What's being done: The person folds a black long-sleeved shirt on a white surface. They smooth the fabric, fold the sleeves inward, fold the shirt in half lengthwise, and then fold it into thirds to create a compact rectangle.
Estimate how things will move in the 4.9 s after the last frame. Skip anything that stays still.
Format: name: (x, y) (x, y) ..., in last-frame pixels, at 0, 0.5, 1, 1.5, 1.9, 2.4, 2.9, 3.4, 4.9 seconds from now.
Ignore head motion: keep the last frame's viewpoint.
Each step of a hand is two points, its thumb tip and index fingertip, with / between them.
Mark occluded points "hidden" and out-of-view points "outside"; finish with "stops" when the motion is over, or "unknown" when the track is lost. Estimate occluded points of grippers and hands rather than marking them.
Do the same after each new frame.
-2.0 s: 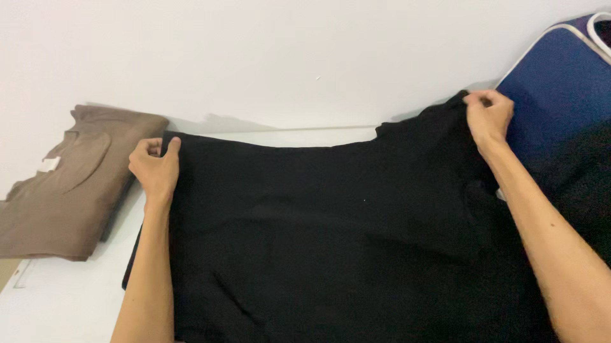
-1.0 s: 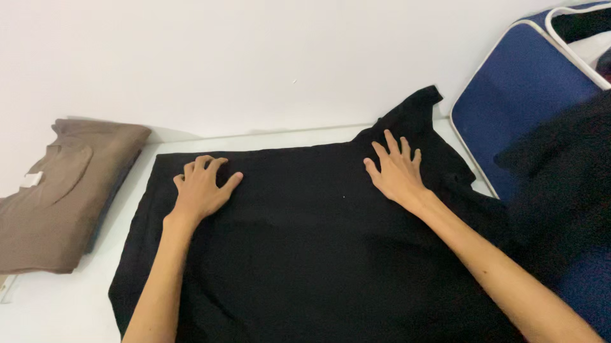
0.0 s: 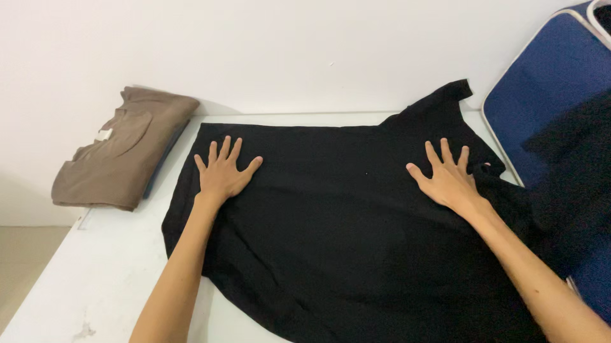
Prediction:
black T-shirt: (344, 224) (338, 220) (329, 215) (329, 220) (319, 215) (327, 212) (351, 226) (355, 229) (351, 234)
crumpled black garment: (575, 171) (575, 171) (575, 171) (575, 171) (575, 171) (575, 171) (575, 171) outside outside
left hand: (260, 162)/(237, 140) (253, 160)/(231, 136) (252, 155)/(233, 135) (390, 155)/(388, 141) (445, 165)/(434, 132) (458, 168)/(444, 158) (476, 219)/(467, 206) outside/(609, 169) (430, 189)/(413, 171)
right hand: (409, 171)/(431, 144) (399, 167)/(421, 142) (448, 174)/(456, 158) (482, 153)/(497, 157) (482, 144)/(487, 143) (512, 165)/(515, 156) (580, 224)/(584, 228) outside (535, 212)/(529, 196)

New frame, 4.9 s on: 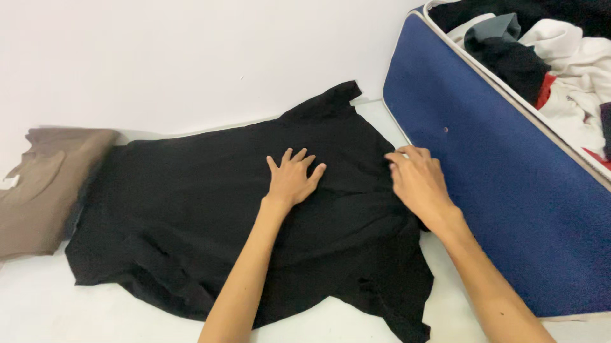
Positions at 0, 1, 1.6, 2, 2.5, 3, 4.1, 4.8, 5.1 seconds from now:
black T-shirt: (253, 217) (239, 216) (240, 216) (246, 214) (245, 215) (242, 218) (253, 214) stops
left hand: (322, 168)/(311, 157) (167, 245)/(153, 252) (190, 257)/(179, 246) (195, 255)/(191, 250) (209, 268)/(211, 258) (218, 269)/(214, 263) (223, 190)/(207, 167) (223, 174)/(207, 155) (193, 169)/(181, 155)
right hand: (394, 169)/(390, 158) (280, 228)/(285, 219) (293, 229)/(295, 218) (297, 227)/(301, 224) (316, 211)/(324, 207) (373, 192)/(378, 177) (327, 161)/(335, 138) (294, 157)/(305, 134) (309, 149)/(319, 129)

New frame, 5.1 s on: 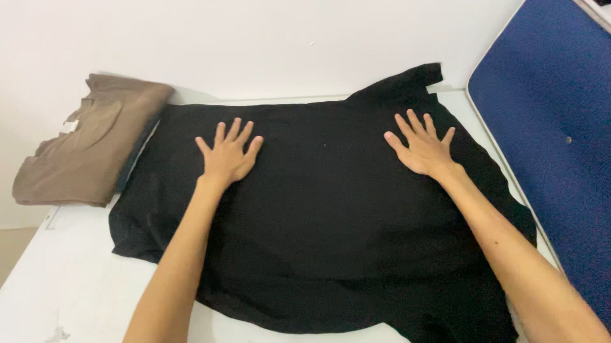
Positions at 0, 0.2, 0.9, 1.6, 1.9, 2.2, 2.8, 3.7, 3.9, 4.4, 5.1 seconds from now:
left hand: (260, 140)/(248, 123) (260, 135)/(239, 118) (206, 139)/(179, 121) (213, 113)/(188, 101) (257, 120)/(230, 104) (213, 118)/(193, 104) (276, 129)/(267, 107) (235, 128)/(219, 111) (225, 132)/(206, 116) (247, 118)/(231, 110) (384, 96)/(370, 84)
right hand: (387, 137)/(400, 116) (381, 133)/(401, 111) (414, 129)/(428, 108) (417, 134)/(432, 111) (416, 133)/(432, 110) (416, 134)/(432, 111) (417, 132)/(433, 110) (417, 133)/(434, 110) (417, 133)/(433, 110) (420, 128)/(437, 112) (428, 89)/(440, 87)

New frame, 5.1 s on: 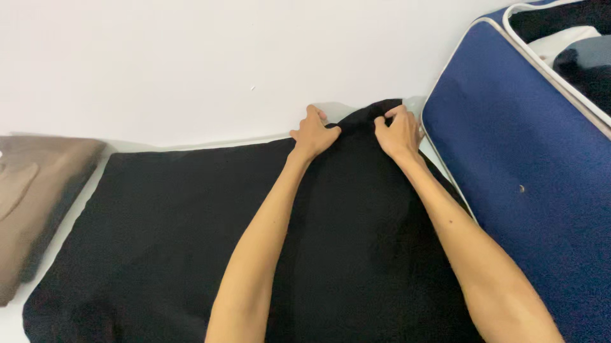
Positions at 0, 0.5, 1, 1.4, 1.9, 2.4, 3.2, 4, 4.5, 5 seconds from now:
black T-shirt: (267, 252) (269, 248) (270, 254) (275, 248) (280, 245) (280, 244) (280, 251) (287, 268) (285, 256) (281, 252)
left hand: (337, 130)/(322, 119) (350, 124)/(341, 108) (331, 99)/(327, 97) (345, 152)/(349, 137) (350, 149)/(348, 131) (237, 172)/(229, 151) (267, 209)/(242, 182) (418, 282)/(411, 266) outside (397, 224)/(393, 224)
right hand: (380, 120)/(391, 117) (396, 98)/(393, 92) (390, 99)/(386, 87) (384, 111)/(395, 110) (372, 136)/(374, 120) (360, 157)/(371, 138) (396, 208)/(408, 181) (493, 249)/(499, 254) (497, 259)/(497, 273) (439, 277)/(471, 272)

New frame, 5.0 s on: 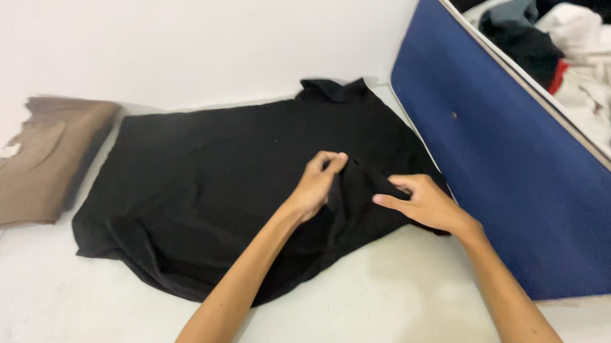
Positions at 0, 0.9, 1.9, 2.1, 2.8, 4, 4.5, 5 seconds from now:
black T-shirt: (263, 191) (260, 174) (251, 171) (242, 174) (251, 189) (265, 187) (264, 191) (264, 174)
left hand: (345, 154)/(347, 160) (212, 259)/(207, 246) (86, 251)/(66, 243) (58, 249)/(39, 227) (80, 239)/(84, 257) (195, 157)/(180, 144) (191, 162)/(176, 145) (228, 162)/(220, 148)
right hand: (383, 200)/(408, 197) (392, 158)/(398, 156) (290, 197)/(297, 196) (282, 201)/(293, 191) (255, 268)/(256, 261) (246, 213)/(248, 176) (253, 186)/(258, 167) (346, 167)/(344, 159)

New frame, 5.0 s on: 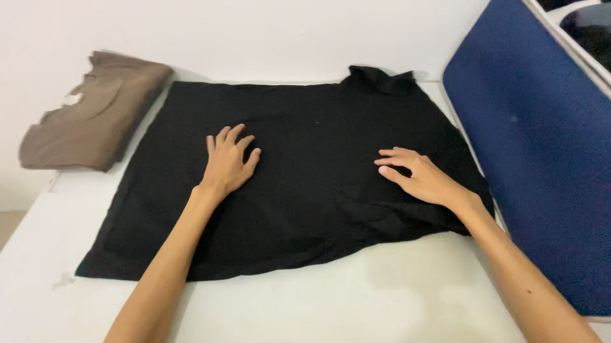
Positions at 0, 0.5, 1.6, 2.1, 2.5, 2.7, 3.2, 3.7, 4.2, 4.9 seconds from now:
black T-shirt: (296, 171) (284, 194) (291, 197) stops
left hand: (263, 155)/(257, 140) (374, 241)/(363, 197) (401, 193)/(395, 207) (386, 202)/(380, 183) (389, 211)/(388, 193) (402, 233)/(393, 204) (331, 159)/(337, 158) (191, 151)/(176, 136) (176, 154)/(171, 146) (183, 173)/(173, 153)
right hand: (383, 176)/(380, 167) (406, 206)/(405, 211) (434, 221)/(428, 217) (442, 200)/(476, 215) (447, 239)/(466, 248) (437, 203)/(451, 235) (432, 205)/(437, 220) (399, 144)/(406, 129) (394, 153)/(401, 136) (402, 152)/(413, 131)

